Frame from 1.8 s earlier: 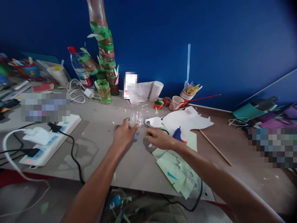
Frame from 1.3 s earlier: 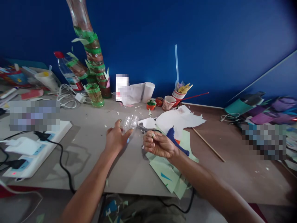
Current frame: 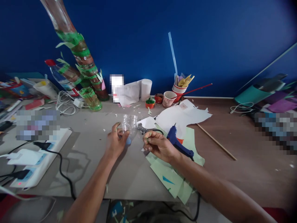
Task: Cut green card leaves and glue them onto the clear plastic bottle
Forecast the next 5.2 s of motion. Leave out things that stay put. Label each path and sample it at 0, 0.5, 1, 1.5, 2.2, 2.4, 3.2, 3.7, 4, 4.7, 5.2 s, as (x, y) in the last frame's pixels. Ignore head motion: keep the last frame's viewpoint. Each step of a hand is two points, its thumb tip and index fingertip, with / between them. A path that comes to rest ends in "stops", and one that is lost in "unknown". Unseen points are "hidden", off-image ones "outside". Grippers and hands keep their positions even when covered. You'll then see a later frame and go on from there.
clear plastic bottle with blue cap: (129, 126) (128, 128) (104, 136) stops
small craft scrap: (146, 141) (146, 142) (144, 140) (141, 144) (142, 143) (143, 143) (143, 143) (138, 141) (136, 141) (135, 138) (136, 138)
left hand: (128, 131)/(121, 123) (128, 132)/(121, 125) (133, 138)/(135, 138) (142, 144)/(142, 147) (140, 143)/(138, 143) (141, 143)/(139, 143) (143, 145)/(141, 146) (139, 140)/(137, 142) (138, 140)/(135, 141) stops
right hand: (148, 140)/(147, 139) (147, 142)/(148, 141) (148, 140)/(148, 142) (144, 144)/(144, 148) (144, 142)/(144, 140) (143, 144)/(144, 144) (145, 143)/(146, 146) (151, 135)/(148, 134) (159, 127)/(157, 129) (153, 132)/(154, 124) (152, 133)/(149, 130)

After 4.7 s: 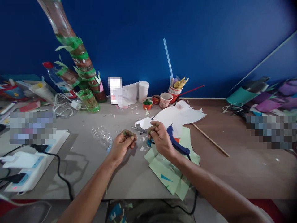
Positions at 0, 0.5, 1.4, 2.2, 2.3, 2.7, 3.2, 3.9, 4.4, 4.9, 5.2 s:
black-handled scissors: (144, 131) (144, 131) (144, 131) (144, 128) (147, 125) (144, 135) (137, 137) (136, 136) (138, 136) (147, 134) (144, 134)
left hand: (135, 137)/(132, 138) (136, 137)/(133, 138) (136, 137)/(132, 138) (137, 137)/(134, 137) (137, 137)/(134, 136) (135, 135)/(133, 135) (132, 134)/(130, 136) (132, 133)/(130, 136) (132, 134)/(129, 136) (133, 134)/(130, 133) (133, 133)/(131, 132)
right hand: (151, 132)/(152, 124) (150, 132)/(147, 130) (152, 129)/(151, 127) (153, 135)/(148, 129) (152, 134)/(149, 126) (145, 142)/(143, 131) (145, 146)/(141, 135) (144, 145)/(140, 136) (145, 145)/(140, 137) (148, 138)/(145, 131) (147, 141)/(143, 134)

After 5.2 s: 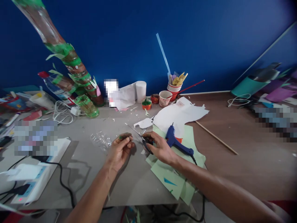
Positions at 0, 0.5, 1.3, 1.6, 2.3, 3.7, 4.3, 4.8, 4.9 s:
black-handled scissors: (142, 138) (139, 140) (136, 141) (137, 142) (137, 142) (142, 136) (137, 143) stops
left hand: (131, 138)/(130, 136) (130, 138)/(129, 136) (130, 138)/(127, 136) (130, 138)/(126, 135) (130, 137)/(125, 135) (130, 137)/(127, 133) (129, 136)/(123, 133) stops
right hand: (147, 144)/(143, 137) (146, 148)/(141, 140) (145, 152)/(140, 141) (144, 152)/(140, 141) (144, 151)/(140, 142) (146, 145)/(143, 138) (143, 152)/(140, 144) (145, 151)/(139, 144) (145, 150)/(139, 144)

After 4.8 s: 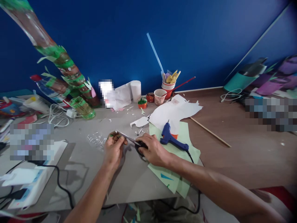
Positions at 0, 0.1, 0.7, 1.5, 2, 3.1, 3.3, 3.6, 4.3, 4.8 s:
black-handled scissors: (133, 141) (133, 141) (134, 142) (137, 137) (141, 135) (134, 141) (133, 142) (135, 139) (133, 142) (133, 142)
right hand: (141, 149)/(135, 143) (141, 148)/(135, 142) (140, 149)/(136, 142) (142, 143)/(137, 138) (142, 137)/(140, 134) (141, 149)/(136, 141) (141, 150)/(136, 141) (141, 147)/(137, 140) (140, 150)/(135, 142) (141, 149)/(134, 144)

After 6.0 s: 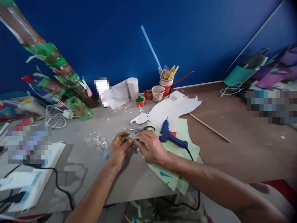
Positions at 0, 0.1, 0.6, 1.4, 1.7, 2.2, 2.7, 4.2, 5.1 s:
clear plastic bottle with blue cap: (97, 143) (97, 143) (97, 143) (97, 143) (97, 143) (97, 143) (97, 146) (126, 143) (137, 140)
small craft scrap: (133, 141) (134, 141) (136, 141) (135, 142) (137, 143) (141, 138) (140, 138) (140, 132) (143, 129)
left hand: (132, 140)/(128, 135) (134, 141)/(129, 136) (133, 140)/(132, 139) (133, 140)/(134, 141) (136, 142)/(136, 143) (119, 144)/(119, 139) (102, 149)/(97, 161) (118, 159)/(114, 154) (136, 153)/(137, 153)
right hand: (137, 143)/(133, 142) (137, 142)/(134, 143) (139, 139)/(138, 143) (139, 141)/(137, 145) (140, 142)/(139, 146) (143, 138)/(142, 141) (143, 139)/(141, 141) (142, 136)/(142, 138) (145, 132)/(145, 134)

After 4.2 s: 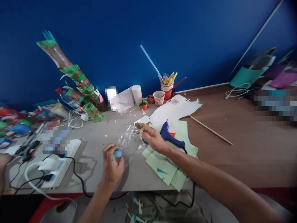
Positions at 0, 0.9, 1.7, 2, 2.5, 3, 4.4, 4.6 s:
clear plastic bottle with blue cap: (126, 139) (134, 136) (125, 123) (126, 124) (122, 123) (121, 125) stops
blue hot glue gun: (168, 136) (168, 136) (168, 136) (168, 136) (168, 136) (165, 132) (165, 125) (158, 130)
left hand: (120, 153)/(117, 148) (134, 148)/(136, 149) (141, 133)/(140, 132) (141, 135)/(139, 134) (138, 134)/(136, 134) (138, 136)/(136, 135) stops
right hand: (140, 134)/(140, 136) (143, 131)/(143, 133) (143, 134)/(142, 136) (143, 135)/(142, 138) (145, 128)/(145, 123) (161, 134)/(161, 132) (155, 139)/(153, 131) (149, 140)/(146, 135)

